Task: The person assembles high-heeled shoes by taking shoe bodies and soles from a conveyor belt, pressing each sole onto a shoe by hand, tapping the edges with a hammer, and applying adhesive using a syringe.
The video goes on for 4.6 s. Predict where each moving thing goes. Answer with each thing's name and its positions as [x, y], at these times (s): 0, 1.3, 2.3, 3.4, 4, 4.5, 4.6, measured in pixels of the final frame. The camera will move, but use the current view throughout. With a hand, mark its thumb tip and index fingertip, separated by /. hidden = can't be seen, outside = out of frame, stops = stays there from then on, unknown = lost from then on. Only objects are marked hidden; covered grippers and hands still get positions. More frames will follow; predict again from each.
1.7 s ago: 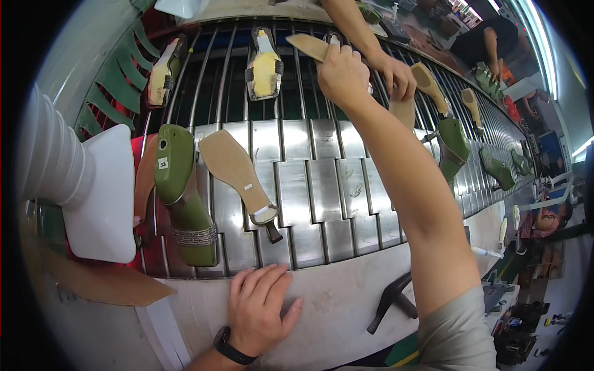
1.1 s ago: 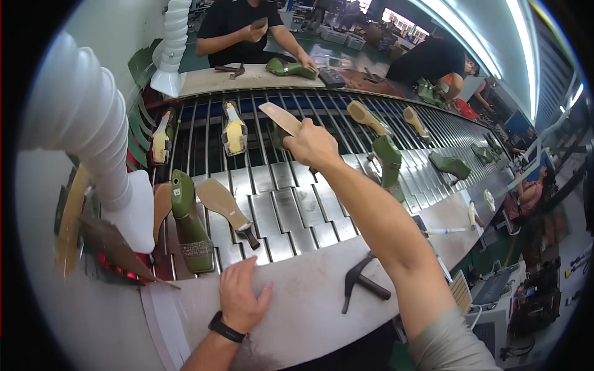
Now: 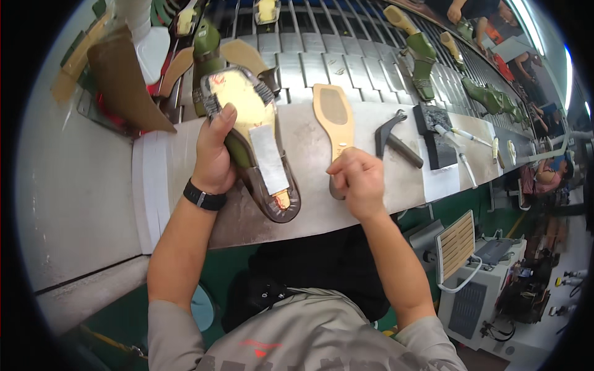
tan sole with metallic heel: [338, 130] [365, 238] [329, 266] [357, 252] [388, 201] [353, 282] [344, 292]
shoe body on green last: [252, 139] [299, 144] [315, 220] [314, 243] [342, 205] [327, 237] [313, 250]
left hand: [221, 101]/[251, 95] [252, 88]/[275, 60] [339, 318]/[354, 191] [317, 182]/[386, 164] [379, 151]/[387, 101] [323, 272]/[335, 224] [333, 282]/[313, 252]
right hand: [332, 152]/[328, 173] [360, 246]/[343, 238] [333, 274]/[316, 281] [360, 257]/[330, 255] [406, 202]/[361, 199] [347, 289]/[326, 285] [326, 305]/[320, 295]

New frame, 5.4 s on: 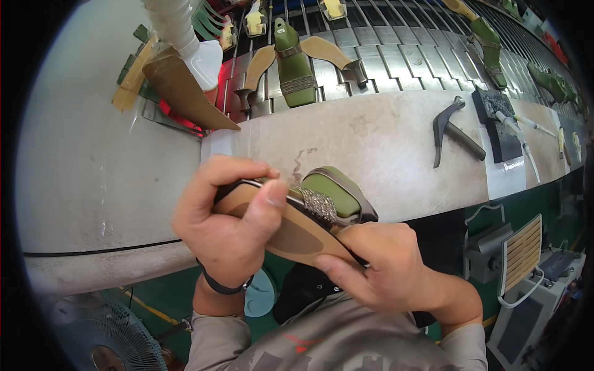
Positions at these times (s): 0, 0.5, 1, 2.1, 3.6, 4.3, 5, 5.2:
tan sole with metallic heel: [295, 237] [280, 224] [297, 223] [356, 215] [338, 199] [367, 183] stops
shoe body on green last: [320, 199] [305, 193] [321, 191] [342, 178] [321, 185] [343, 184] stops
left hand: [282, 186]/[262, 168] [237, 166]/[230, 159] [261, 168]/[248, 154] [304, 122]/[370, 141] [324, 98]/[364, 130] [350, 94]/[370, 106] [346, 92]/[366, 107] [346, 91]/[365, 106]
right hand: [324, 255]/[337, 248] [324, 232]/[333, 226] [337, 234]/[357, 211] [372, 192]/[358, 161] [352, 164]/[349, 143] [353, 149]/[367, 154] [352, 154]/[365, 152] [353, 161]/[367, 156]

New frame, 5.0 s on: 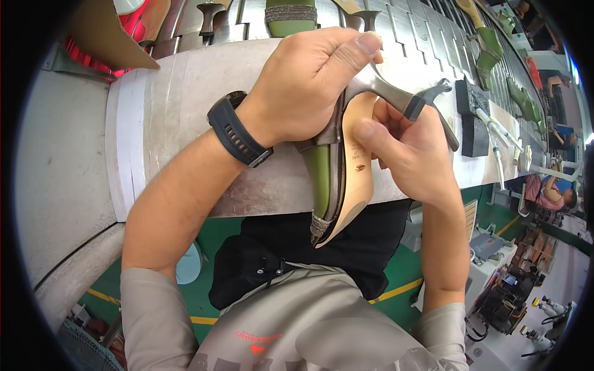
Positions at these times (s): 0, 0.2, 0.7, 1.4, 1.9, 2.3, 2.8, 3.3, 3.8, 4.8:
tan sole with metallic heel: [358, 162] [357, 163] [356, 165] [335, 133] [331, 180] [327, 195] [331, 188] [335, 181] [361, 171] [368, 157]
shoe body on green last: [325, 158] [324, 159] [325, 160] [312, 145] [336, 136] [335, 145] [339, 144] [337, 140] [345, 140] [361, 125]
dark cobbler's hammer: [438, 107] [438, 107] [438, 107] [438, 107] [438, 107] [438, 107] [438, 107] [438, 107] [438, 107] [425, 134]
left hand: [372, 37]/[373, 63] [373, 36]/[372, 61] [368, 30]/[374, 60] [322, 84]/[301, 50] [305, 203]/[315, 149] [321, 205]/[303, 123] [304, 183]/[316, 114] [311, 180]/[317, 112] [329, 172]/[330, 102] [383, 156]/[370, 80]
right hand: [349, 121]/[358, 119] [347, 130]/[358, 124] [344, 115]/[359, 99] [327, 144]/[349, 98] [348, 168]/[364, 108] [345, 189]/[357, 176] [343, 180]/[364, 174] [346, 177]/[368, 170] [369, 166]/[373, 105] [431, 139]/[431, 112]

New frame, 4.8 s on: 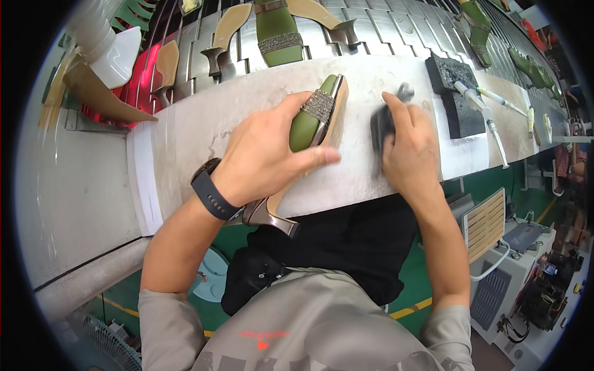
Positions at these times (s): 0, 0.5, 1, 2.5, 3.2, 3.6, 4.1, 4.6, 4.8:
tan sole with metallic heel: [316, 162] [325, 155] [322, 159] [309, 156] [315, 141] [297, 174] [255, 188] [296, 236] [302, 270]
shoe body on green last: [302, 134] [306, 143] [304, 147] [288, 151] [290, 137] [290, 137] [224, 205] [230, 209] [226, 204]
dark cobbler's hammer: [385, 125] [364, 196] [391, 141] [376, 92] [326, 227] [308, 246] [396, 253] outside outside
left hand: [329, 159]/[305, 91] [315, 169]/[310, 101] [311, 179]/[305, 102] [298, 178]/[290, 105] [299, 156]/[290, 98] [299, 142]/[291, 102] [298, 230]/[262, 62] [345, 247]/[337, 149] [333, 260]/[349, 192]
right hand: [400, 128]/[388, 100] [330, 185]/[340, 155] [353, 151]/[356, 121] [355, 109]/[351, 83] [304, 201]/[302, 178] [278, 231]/[276, 203] [352, 225]/[371, 167] outside/[333, 347] outside/[348, 337]

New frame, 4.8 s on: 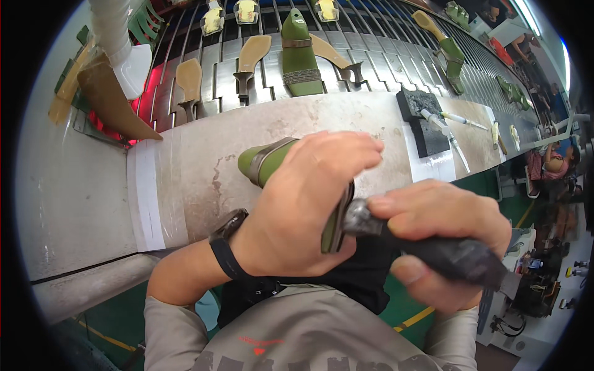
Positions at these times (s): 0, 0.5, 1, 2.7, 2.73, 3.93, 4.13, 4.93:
tan sole with metallic heel: [347, 218] [306, 198] [300, 193] [305, 183] [304, 181] [297, 172] [300, 178] [288, 168]
shoe body on green last: [292, 176] [275, 181] [272, 181] [272, 177] [273, 175] [273, 186] [271, 185] [264, 164]
dark cobbler's hammer: [432, 249] [380, 247] [372, 215] [346, 296] [351, 294] [365, 157] [349, 153] [338, 131]
left hand: [362, 217]/[380, 153] [316, 231]/[304, 188] [304, 229]/[286, 196] [298, 213]/[299, 193] [298, 213]/[299, 193] [306, 227]/[303, 208] [303, 225]/[302, 204] [259, 147]/[272, 127]
right hand: [382, 278]/[398, 224] [347, 248]/[344, 225] [351, 216]/[344, 196] [317, 293]/[313, 273] [318, 291]/[315, 270] [317, 158]/[314, 152] [296, 148]/[297, 136] [307, 86]/[304, 105]

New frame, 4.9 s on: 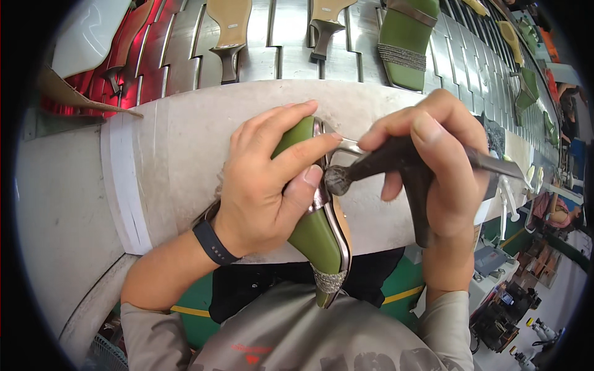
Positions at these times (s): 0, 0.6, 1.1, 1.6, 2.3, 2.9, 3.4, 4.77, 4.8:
tan sole with metallic heel: [341, 211] [327, 209] [338, 216] [325, 201] [295, 156] hidden hidden [151, 117] [151, 117]
shoe body on green last: [311, 209] [299, 214] [310, 219] [299, 217] [259, 214] [164, 23] [169, 14] stops
dark cobbler's hammer: [413, 165] [422, 195] [458, 201] [387, 285] [425, 171] stops
tan sole with metallic heel: [327, 17] [327, 17] [327, 17] [327, 17] [327, 17] outside [393, 46] [324, 236] [320, 243]
shoe body on green last: hidden hidden hidden hidden outside outside outside [169, 214] [171, 212]
left hand: [303, 166]/[326, 131] [287, 165]/[307, 131] [295, 170]/[314, 135] [282, 160]/[302, 129] [251, 236]/[235, 183] outside outside [167, 235]/[124, 220] [168, 234]/[127, 220]
right hand: [426, 123]/[400, 139] [448, 166]/[412, 159] [472, 202]/[429, 197] [393, 302]/[374, 295] [280, 276]/[293, 197] [328, 51]/[347, 20] [357, 125]/[376, 117] [333, 225]/[306, 212] [329, 230]/[305, 215]

